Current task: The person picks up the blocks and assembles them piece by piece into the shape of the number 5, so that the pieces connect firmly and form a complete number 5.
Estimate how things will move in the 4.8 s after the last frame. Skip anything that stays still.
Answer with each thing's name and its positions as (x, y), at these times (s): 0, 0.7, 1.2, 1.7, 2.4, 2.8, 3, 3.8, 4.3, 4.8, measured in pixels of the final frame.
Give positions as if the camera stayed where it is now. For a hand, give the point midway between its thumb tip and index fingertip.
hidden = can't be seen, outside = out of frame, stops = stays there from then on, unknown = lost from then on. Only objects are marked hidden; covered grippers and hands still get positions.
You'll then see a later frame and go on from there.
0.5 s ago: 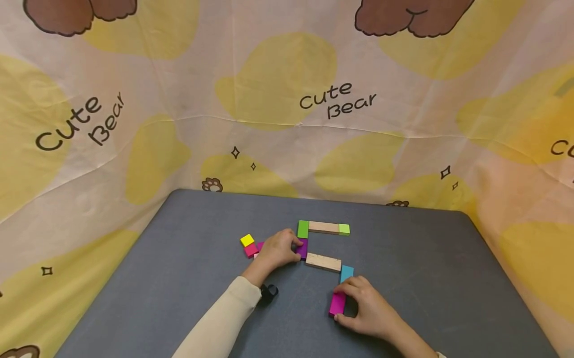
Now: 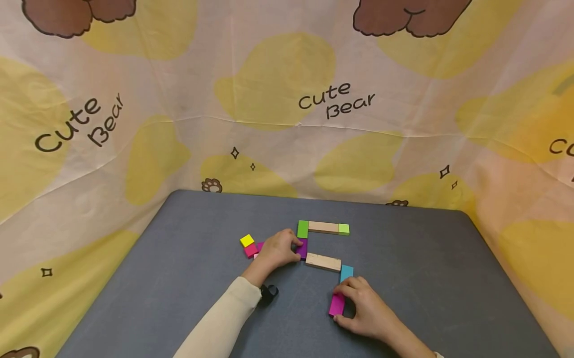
light pink rectangular block: hidden hidden (261, 267) (261, 268) (263, 268) (267, 272) (269, 274) (296, 296) (310, 306) (315, 308)
left hand: (299, 252) (299, 248) (275, 244) (260, 264) (261, 266) (265, 271) (268, 274) (296, 300) (310, 310) (315, 312)

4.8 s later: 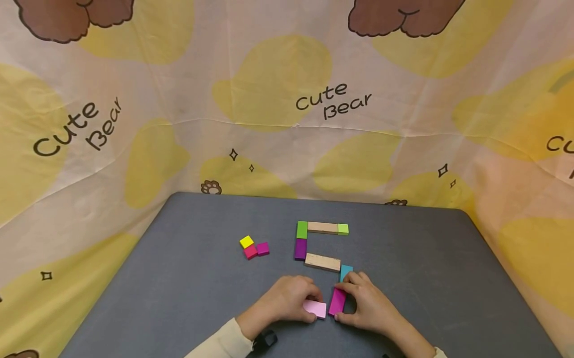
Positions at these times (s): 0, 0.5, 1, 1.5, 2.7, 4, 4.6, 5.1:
magenta cube: (262, 249) (262, 249) (262, 249) (262, 249) (263, 249) (274, 265) (288, 289) (295, 295)
left hand: (314, 313) (317, 314) (316, 307) (292, 274) (262, 251) (272, 268) (286, 290) (293, 296)

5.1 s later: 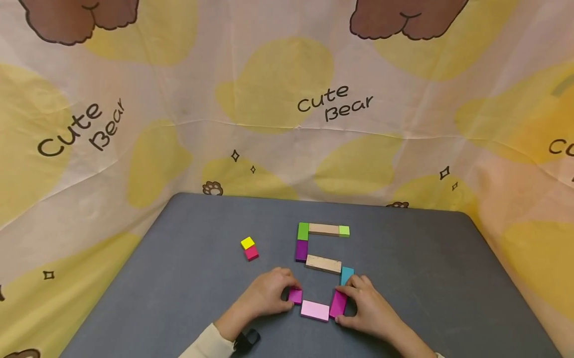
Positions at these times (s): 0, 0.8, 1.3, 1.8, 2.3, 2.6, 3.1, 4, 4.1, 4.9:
pinkish red cube: (251, 254) (251, 254) (252, 254) (252, 255) (251, 253) (252, 253) (253, 253) (264, 262) (267, 263) (285, 282)
left hand: (293, 298) (294, 294) (276, 267) (256, 254) (252, 254) (253, 254) (252, 254) (264, 264) (267, 265) (287, 283)

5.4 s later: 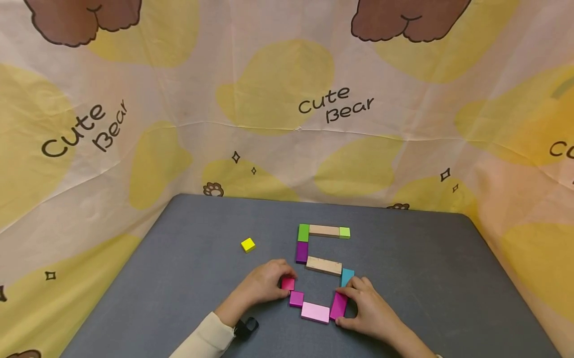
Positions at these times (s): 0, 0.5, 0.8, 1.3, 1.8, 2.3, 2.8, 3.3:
left hand: (289, 286) (291, 285) (287, 278) (255, 249) (248, 247) (246, 246) (253, 253) unknown

